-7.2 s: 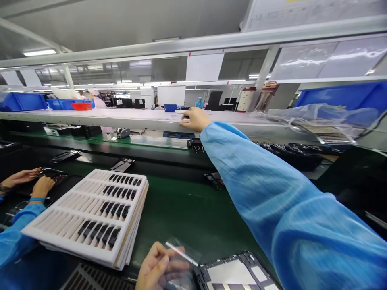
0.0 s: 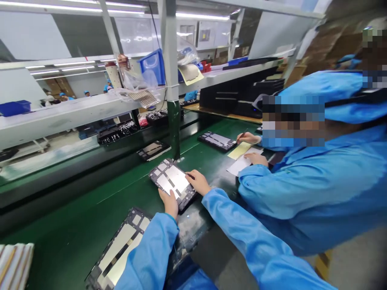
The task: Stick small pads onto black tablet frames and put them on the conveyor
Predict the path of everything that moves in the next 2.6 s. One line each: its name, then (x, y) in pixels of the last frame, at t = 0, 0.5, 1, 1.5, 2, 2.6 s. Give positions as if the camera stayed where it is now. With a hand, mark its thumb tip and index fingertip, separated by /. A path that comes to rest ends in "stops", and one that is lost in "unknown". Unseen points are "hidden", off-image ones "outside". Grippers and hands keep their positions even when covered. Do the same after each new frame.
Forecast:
sheet of small pads: hidden hidden hidden (137, 90) (132, 169) (106, 236)
black tweezers: (190, 176) (162, 117) (140, 86) (144, 79) hidden hidden
right hand: (183, 176)/(185, 172) (158, 123)/(157, 118) (141, 90)/(139, 88) (140, 91)/(144, 88) (152, 211)/(135, 221) (140, 207)/(135, 211)

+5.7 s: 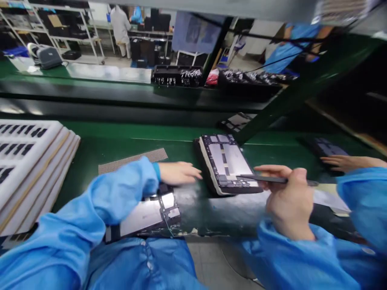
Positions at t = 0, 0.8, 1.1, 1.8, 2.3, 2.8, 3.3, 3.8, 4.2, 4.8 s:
black tablet frame: (145, 216) (136, 205) (142, 200) stops
sheet of small pads: (133, 162) (133, 162) (114, 174) (108, 174) (108, 170) (105, 174) (105, 179) (114, 177) (116, 177) (109, 179)
black tweezers: (275, 180) (190, 190) (159, 149) (152, 154) (159, 150) (153, 188) (162, 185) (175, 182) (174, 182) (149, 156)
left hand: (198, 168)/(194, 162) (103, 212)/(114, 193) (141, 165)/(146, 165) (138, 172)/(143, 172) (129, 179)/(134, 170) (133, 178)/(139, 172) (133, 175)/(137, 178) (137, 175)/(141, 173) (138, 175)/(140, 172) (139, 173)/(143, 172)
right hand: (286, 162)/(251, 167) (181, 185)/(183, 184) (151, 151)/(159, 149) (146, 161)/(146, 159) (155, 154)/(158, 153) (146, 187)/(150, 187) (157, 185)/(159, 181) (168, 183)/(169, 180) (166, 183)/(167, 180) (139, 166)/(144, 161)

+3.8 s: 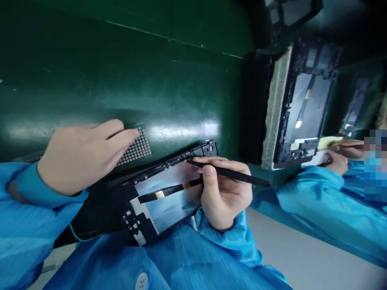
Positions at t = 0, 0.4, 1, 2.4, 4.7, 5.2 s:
black tablet frame: (169, 192) (169, 192) (169, 192) (169, 192) (177, 188) (184, 195)
sheet of small pads: (70, 156) (73, 153) (58, 164) (76, 153) (66, 154) (66, 154)
black tweezers: (229, 172) (224, 170) (162, 102) (238, 165) (257, 216) (233, 235)
left hand: (127, 143)/(131, 133) (128, 143)/(129, 131) (130, 139)/(136, 130) (130, 144)/(137, 129) (165, 206)/(145, 170) (173, 208)/(161, 164)
right hand: (202, 165)/(211, 164) (196, 164)/(204, 161) (135, 137)/(145, 117) (210, 156)/(214, 154) (231, 205)/(237, 207) (215, 226)/(212, 230)

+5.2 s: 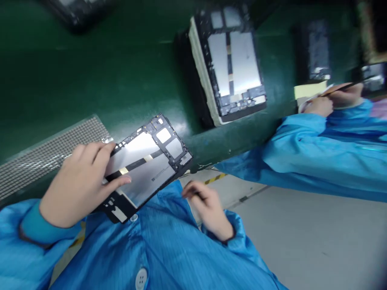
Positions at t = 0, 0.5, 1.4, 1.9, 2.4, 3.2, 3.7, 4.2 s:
black tablet frame: (142, 168) (56, 52) outside outside outside hidden hidden hidden
black tablet frame: (79, 10) (79, 10) (90, 79) (99, 131) (117, 182) stops
sheet of small pads: (48, 155) (48, 155) (29, 170) outside (26, 167) (18, 162) (5, 165) (6, 166)
black tweezers: (200, 196) (193, 80) (162, 169) (139, 233) (109, 94) (108, 115) (98, 167) (97, 182)
left hand: (131, 178)/(120, 147) (72, 148)/(79, 160) (101, 150)/(104, 149) (76, 134)/(87, 117) (90, 138)/(104, 133) (103, 146)/(113, 140) (104, 145)/(111, 140) (104, 143)/(113, 137)
right hand: (183, 193)/(180, 196) (134, 79)/(142, 70) unknown

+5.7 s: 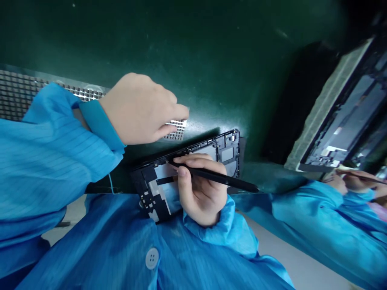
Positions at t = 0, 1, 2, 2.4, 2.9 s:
sheet of small pads: (82, 101) (85, 100) (95, 97) stops
black tweezers: (215, 176) (229, 116) (244, 118) (227, 117) (271, 155)
left hand: (171, 122)/(173, 116) (173, 120)/(174, 118) (178, 117)/(176, 114) (175, 118)/(176, 116) (181, 120)/(178, 113)
right hand: (177, 167)/(183, 163) (195, 125)/(194, 121) (203, 133)/(202, 125) (194, 127)/(191, 122) (236, 146)/(241, 143)

